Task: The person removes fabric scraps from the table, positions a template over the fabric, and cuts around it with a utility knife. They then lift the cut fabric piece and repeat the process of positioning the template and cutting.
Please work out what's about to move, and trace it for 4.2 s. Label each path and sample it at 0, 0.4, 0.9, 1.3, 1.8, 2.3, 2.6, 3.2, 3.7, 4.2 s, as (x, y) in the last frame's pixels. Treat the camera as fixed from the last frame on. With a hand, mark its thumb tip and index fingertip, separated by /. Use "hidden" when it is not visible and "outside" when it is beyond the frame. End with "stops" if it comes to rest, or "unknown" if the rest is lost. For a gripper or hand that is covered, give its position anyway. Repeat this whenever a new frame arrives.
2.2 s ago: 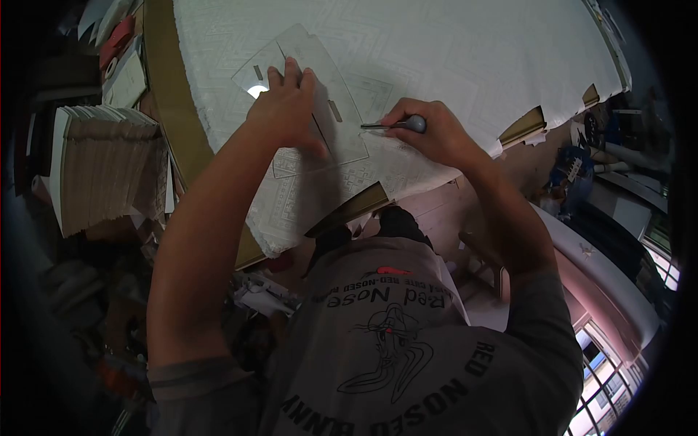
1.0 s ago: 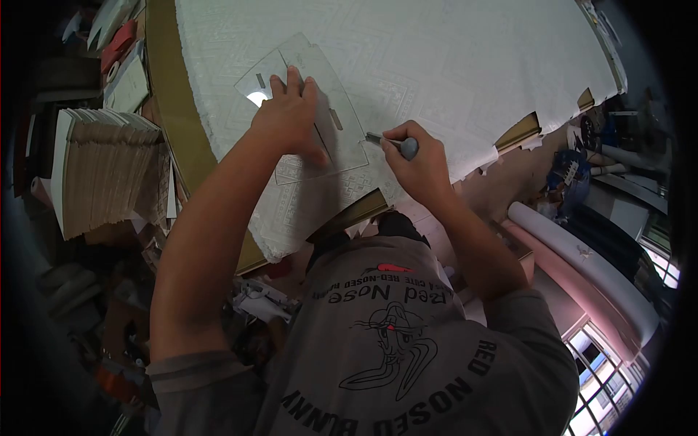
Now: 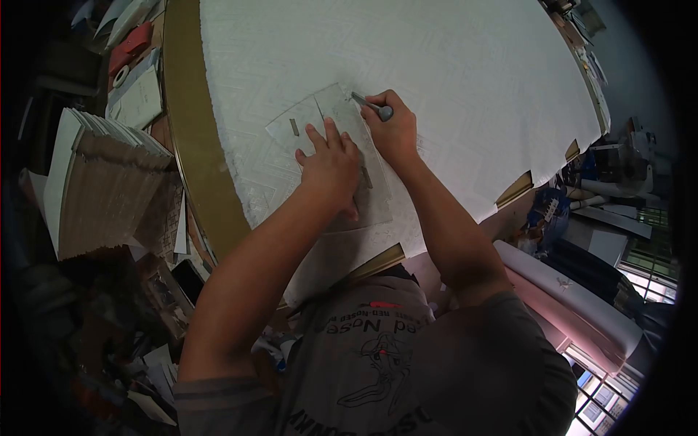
grey utility knife: (372, 106) (372, 84) (376, 91) (376, 94) (368, 97) (356, 85) (358, 69) (268, 105) (315, 91) (424, 182)
right hand: (362, 107)/(369, 101) (371, 86)/(369, 81) (369, 100)/(370, 95) (368, 100)/(372, 95) (358, 99)/(366, 96) (348, 88)/(355, 84) (358, 71)/(355, 66) (275, 113)/(269, 110) (309, 96)/(305, 89) (425, 184)/(424, 174)

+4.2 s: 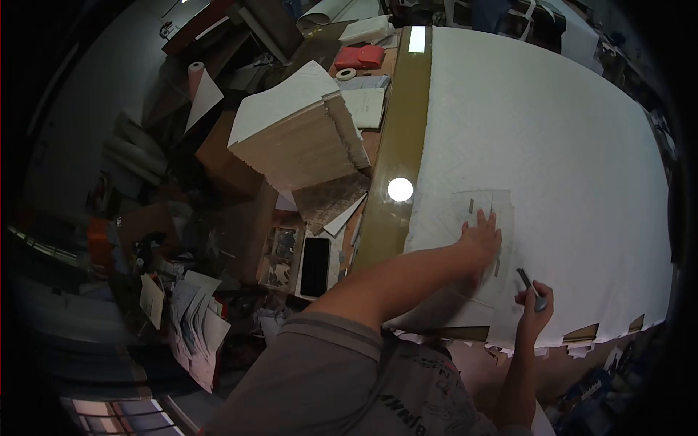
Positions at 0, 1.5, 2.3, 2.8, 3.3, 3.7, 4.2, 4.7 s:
grey utility knife: (531, 289) (437, 290) (453, 264) (462, 256) (457, 206) (418, 293) (472, 332) (527, 277)
clear plastic template: (480, 242) (480, 242) (480, 242) (480, 242) (480, 242) (480, 242) (480, 242) (495, 249)
left hand: (477, 280)/(496, 235) (452, 271)/(503, 237) (464, 255)/(503, 228) (469, 226)/(505, 216) (474, 219)/(507, 216) (469, 224)/(507, 209) (460, 271)/(469, 244) (460, 280)/(464, 259)
right hand: (531, 290)/(533, 283) (433, 286)/(441, 287) (451, 261)/(457, 262) (458, 251)/(464, 250) (455, 206)/(462, 200) (409, 293)/(413, 286) (457, 335)/(468, 327) (508, 292)/(517, 278)

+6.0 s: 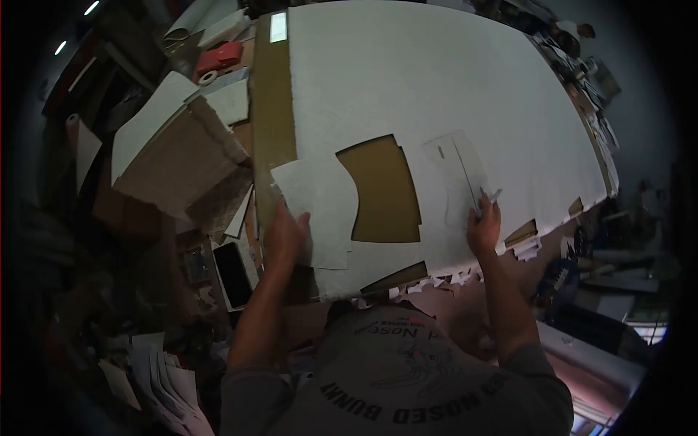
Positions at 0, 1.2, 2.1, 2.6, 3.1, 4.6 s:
grey utility knife: (491, 202) (510, 211) (502, 220) stops
left hand: (305, 216)/(282, 198) (448, 193)/(447, 168) (448, 208)/(445, 181) stops
right hand: (473, 211)/(483, 195) (497, 229)/(505, 213) (487, 243)/(495, 222) (487, 242)/(494, 222) (487, 241)/(495, 220) (497, 231)/(499, 216)

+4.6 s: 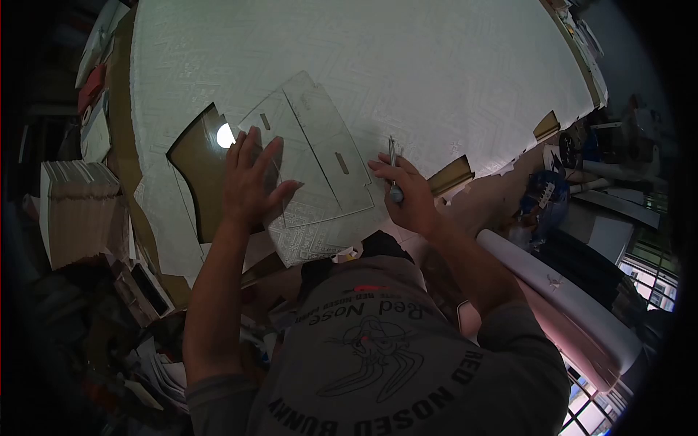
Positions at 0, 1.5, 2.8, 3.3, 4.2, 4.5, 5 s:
right hand: (388, 190)/(378, 171) (369, 210)/(373, 182) stops

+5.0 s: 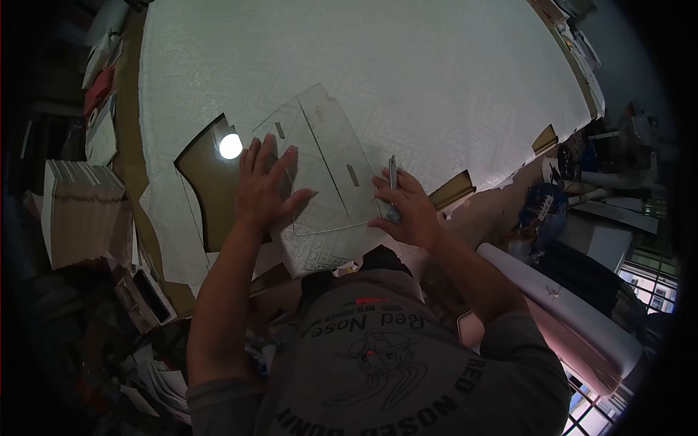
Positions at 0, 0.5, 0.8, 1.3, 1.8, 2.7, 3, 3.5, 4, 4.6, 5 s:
grey utility knife: (393, 189) (392, 188) (401, 182) (403, 186) (384, 191) (383, 193) (383, 193) (385, 192) (382, 192) (387, 193) (417, 220)
right hand: (373, 224)/(379, 196) (372, 225)/(378, 195) (382, 204)/(386, 187) (396, 202)/(388, 191) (373, 227)/(374, 203) (373, 221)/(376, 203) (373, 224)/(375, 204) (373, 225)/(375, 204) (373, 226)/(373, 206) (376, 220)/(378, 206) (412, 226)/(408, 214)

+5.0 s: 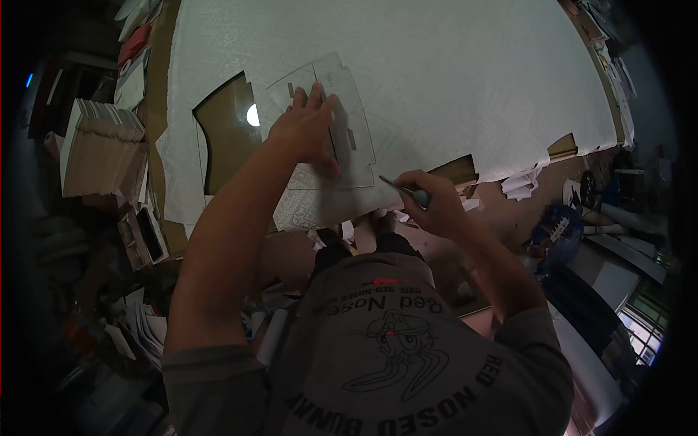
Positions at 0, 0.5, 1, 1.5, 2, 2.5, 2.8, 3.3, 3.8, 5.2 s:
grey utility knife: (406, 190) (392, 183) (390, 183) (392, 192) (393, 202) (385, 199) (381, 194) (397, 176) (402, 155) (387, 166)
right hand: (400, 195)/(397, 182) (388, 192)/(386, 182) (387, 190)/(384, 182) (283, 218)/(278, 210) (385, 201)/(392, 196) (375, 199)/(384, 195) (374, 189)/(381, 184) (390, 175)/(396, 167) (398, 165)/(395, 155) (380, 164)/(388, 160)

